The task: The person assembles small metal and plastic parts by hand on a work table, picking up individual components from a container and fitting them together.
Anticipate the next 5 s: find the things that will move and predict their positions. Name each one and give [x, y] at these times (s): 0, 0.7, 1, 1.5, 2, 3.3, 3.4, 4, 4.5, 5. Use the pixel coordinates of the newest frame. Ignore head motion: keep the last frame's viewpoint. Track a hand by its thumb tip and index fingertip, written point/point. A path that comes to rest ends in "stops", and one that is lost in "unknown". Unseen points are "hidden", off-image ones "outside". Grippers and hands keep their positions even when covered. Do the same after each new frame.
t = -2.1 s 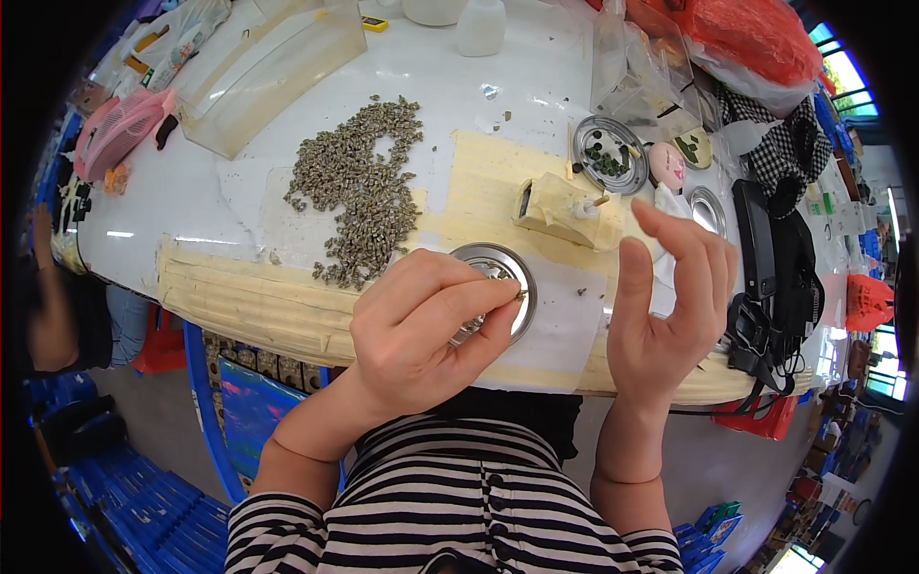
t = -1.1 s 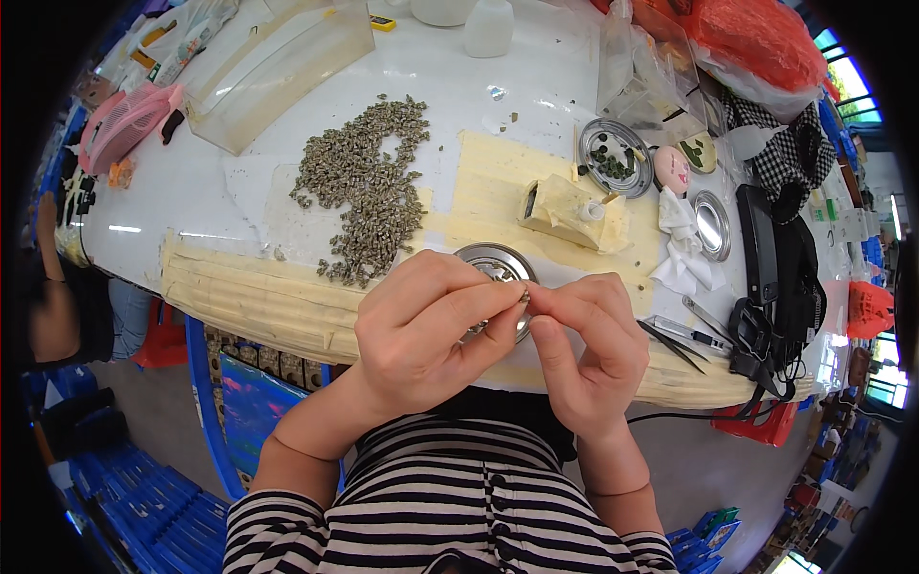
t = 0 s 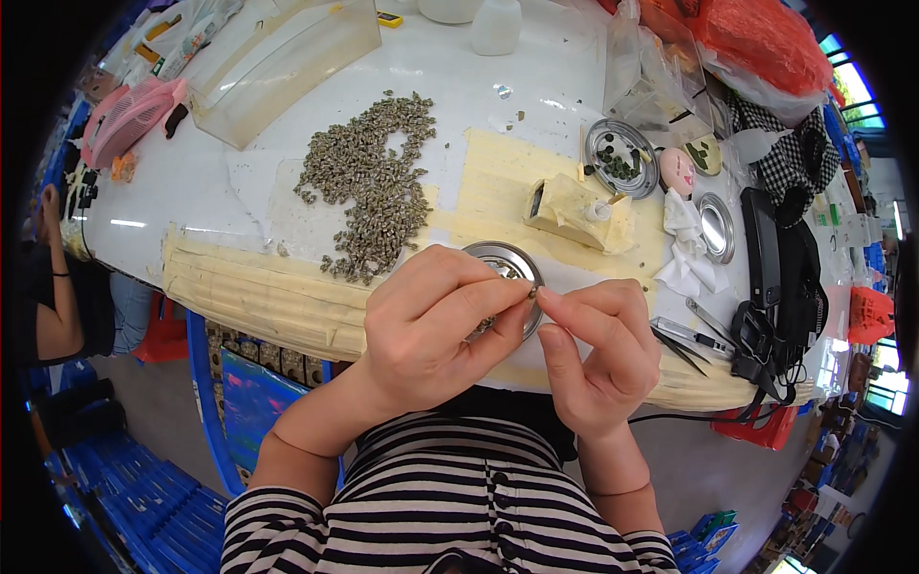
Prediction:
small metal component: [533, 293] [542, 308] [543, 314] [540, 302] [543, 318] hidden hidden [530, 290] [538, 305] [536, 299]
left hand: [512, 302]/[522, 283] [515, 311]/[533, 295] [515, 317]/[534, 303] [514, 313]/[535, 296] [522, 321]/[539, 308] [513, 302]/[518, 291] [513, 301]/[517, 290] [516, 298]/[516, 284] [517, 310]/[529, 295] [521, 306]/[525, 292]
right hand: [528, 324]/[540, 292] [537, 308]/[542, 296] [539, 315]/[544, 307] [537, 304]/[550, 302] [543, 308]/[545, 312] [521, 320]/[535, 288] [520, 321]/[534, 291] [519, 318]/[542, 278] [521, 318]/[534, 299] [527, 317]/[545, 298]

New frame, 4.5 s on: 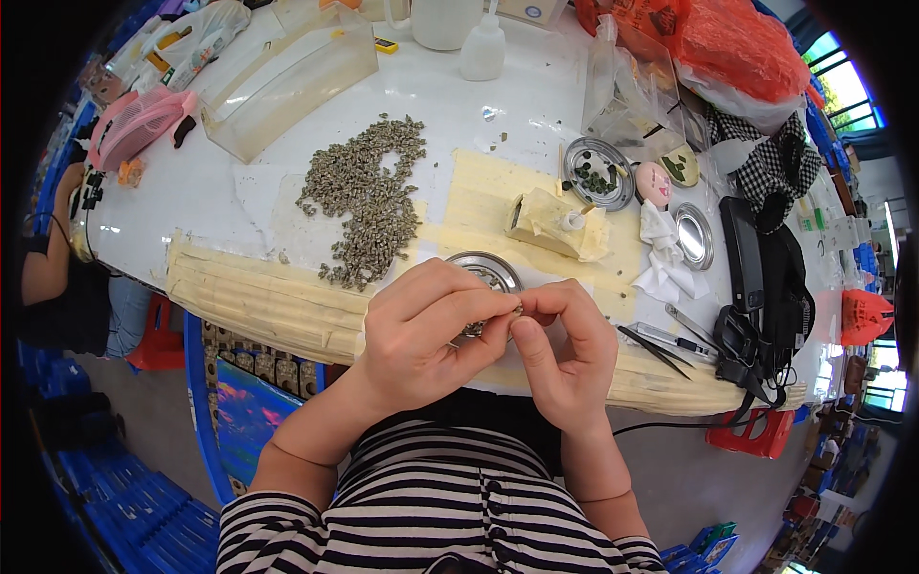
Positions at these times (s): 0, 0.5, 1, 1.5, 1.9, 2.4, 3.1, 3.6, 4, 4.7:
right hand: [503, 322]/[515, 304] [509, 321]/[524, 303] [511, 322]/[521, 301] [509, 320]/[522, 298] [516, 315]/[519, 295] [522, 308]/[525, 284] [526, 295]/[524, 298] [523, 308]/[527, 289] [524, 315]/[523, 300] [528, 320]/[529, 301]

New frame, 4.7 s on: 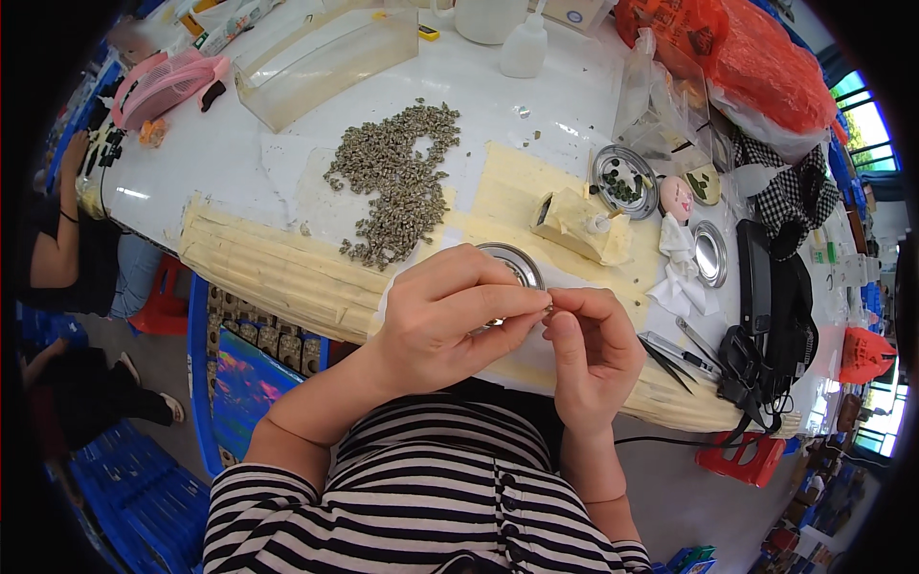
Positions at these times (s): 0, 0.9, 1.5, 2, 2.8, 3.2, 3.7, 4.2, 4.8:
right hand: [545, 316]/[548, 297] [539, 321]/[542, 309] [548, 319]/[548, 301] [557, 315]/[544, 306] [564, 317]/[551, 299] [555, 325]/[552, 297] [555, 321]/[551, 292] [568, 318]/[561, 295] outside

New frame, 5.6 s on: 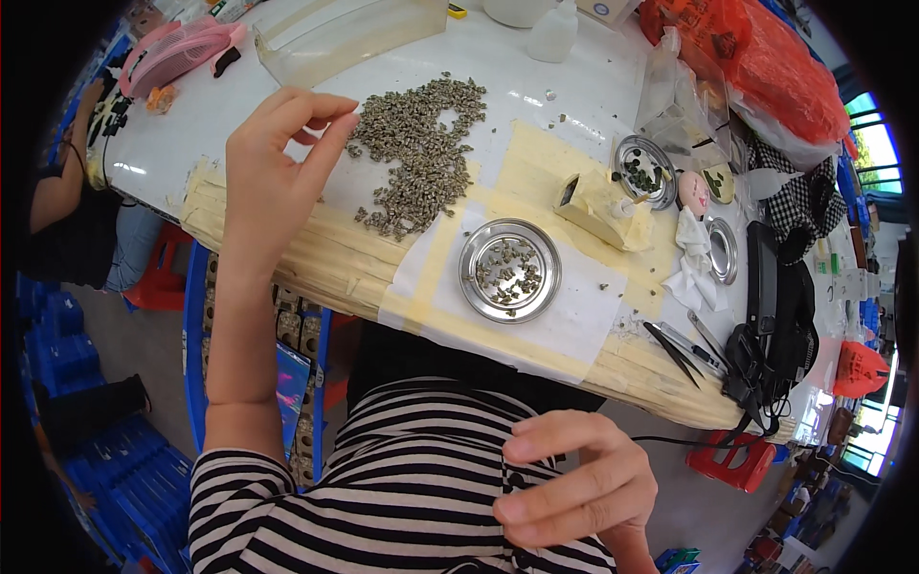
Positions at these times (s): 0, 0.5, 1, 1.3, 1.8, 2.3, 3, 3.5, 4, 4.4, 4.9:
small metal component: hidden hidden [522, 238] [557, 280] [574, 264] [574, 277] [570, 280] [569, 279] [570, 289] [568, 281] [565, 270]
left hand: [347, 124]/[347, 111] [392, 87]/[390, 80] [514, 245]/[500, 210] [557, 299]/[534, 261] [548, 282]/[561, 255] [552, 288]/[574, 267] [545, 292]/[562, 270] [549, 280]/[558, 262] [556, 287]/[561, 270] [549, 282]/[560, 265] [547, 273]/[559, 262]
right hand: outside/[517, 533] [527, 547]/[486, 475] [551, 347]/[565, 327] [559, 297]/[573, 277] [577, 267]/[590, 257] [569, 281]/[575, 271] [563, 285]/[571, 282] [564, 285]/[564, 275] [569, 293]/[569, 283] [566, 290]/[576, 274] [565, 282]/[578, 263]

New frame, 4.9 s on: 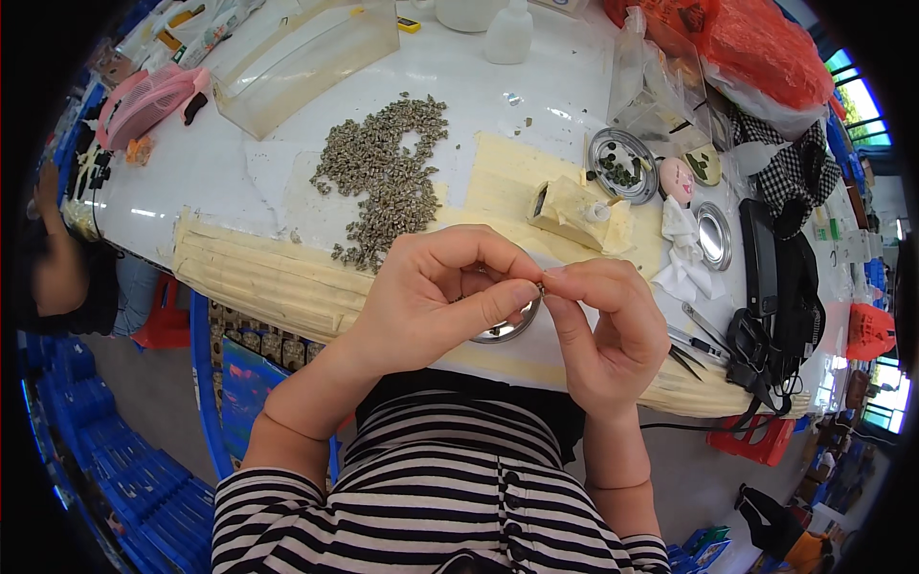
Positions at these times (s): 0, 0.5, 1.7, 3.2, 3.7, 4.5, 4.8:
small metal component: [540, 286] [541, 287] [545, 286] [541, 292] [535, 266] [584, 326] [584, 336]
left hand: [521, 291]/[533, 278] [520, 290]/[533, 275] [523, 294]/[533, 274] [519, 307]/[528, 285] [509, 267]/[516, 255] [569, 323]/[577, 321] [573, 330]/[578, 329]
right hand: [542, 296]/[551, 278] [539, 298]/[551, 277] [544, 286]/[562, 278] [541, 293]/[556, 281] [545, 279]/[545, 246] [583, 328]/[601, 308] [588, 333]/[601, 322]

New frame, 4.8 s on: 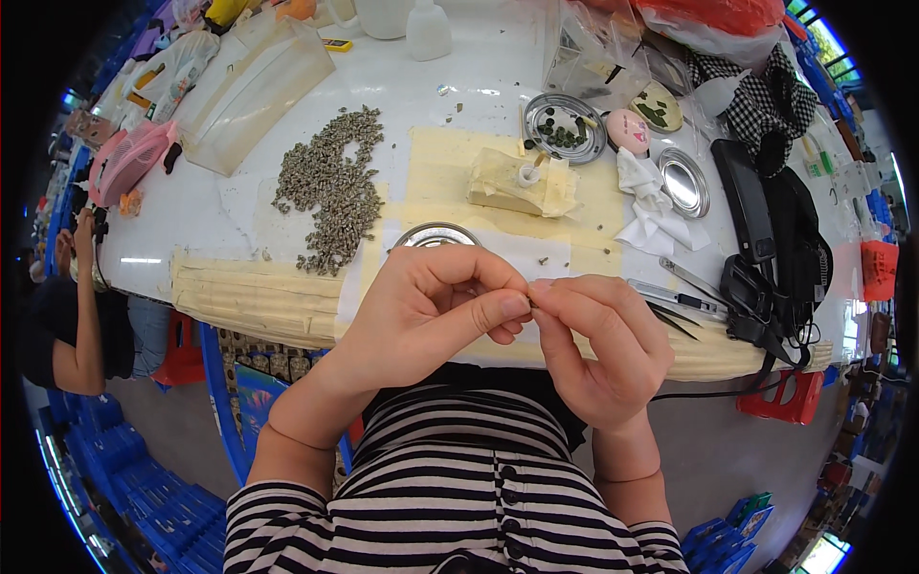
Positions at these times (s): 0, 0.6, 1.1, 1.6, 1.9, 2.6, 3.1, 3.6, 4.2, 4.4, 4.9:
small metal component: [531, 304] [531, 283] [522, 286] [519, 298] [511, 296] [524, 283] [520, 299] [517, 305] [519, 302] [522, 305] [521, 286]
left hand: [516, 299]/[526, 299] [507, 289]/[519, 271] [505, 298]/[510, 276] [500, 308]/[507, 293] [494, 309]/[502, 291] [499, 292]/[516, 271] [497, 303]/[509, 289] [496, 309]/[508, 296] [503, 322]/[504, 302] [510, 311]/[503, 295] [506, 305]/[504, 279]
right hand: [539, 301]/[542, 286] [539, 287]/[545, 271] [530, 296]/[533, 275] [524, 300]/[526, 280] [520, 300]/[518, 282] [529, 288]/[537, 276] [521, 300]/[527, 287] [517, 305]/[517, 289] [528, 302]/[529, 296] [520, 300]/[526, 289] [524, 289]/[527, 269]

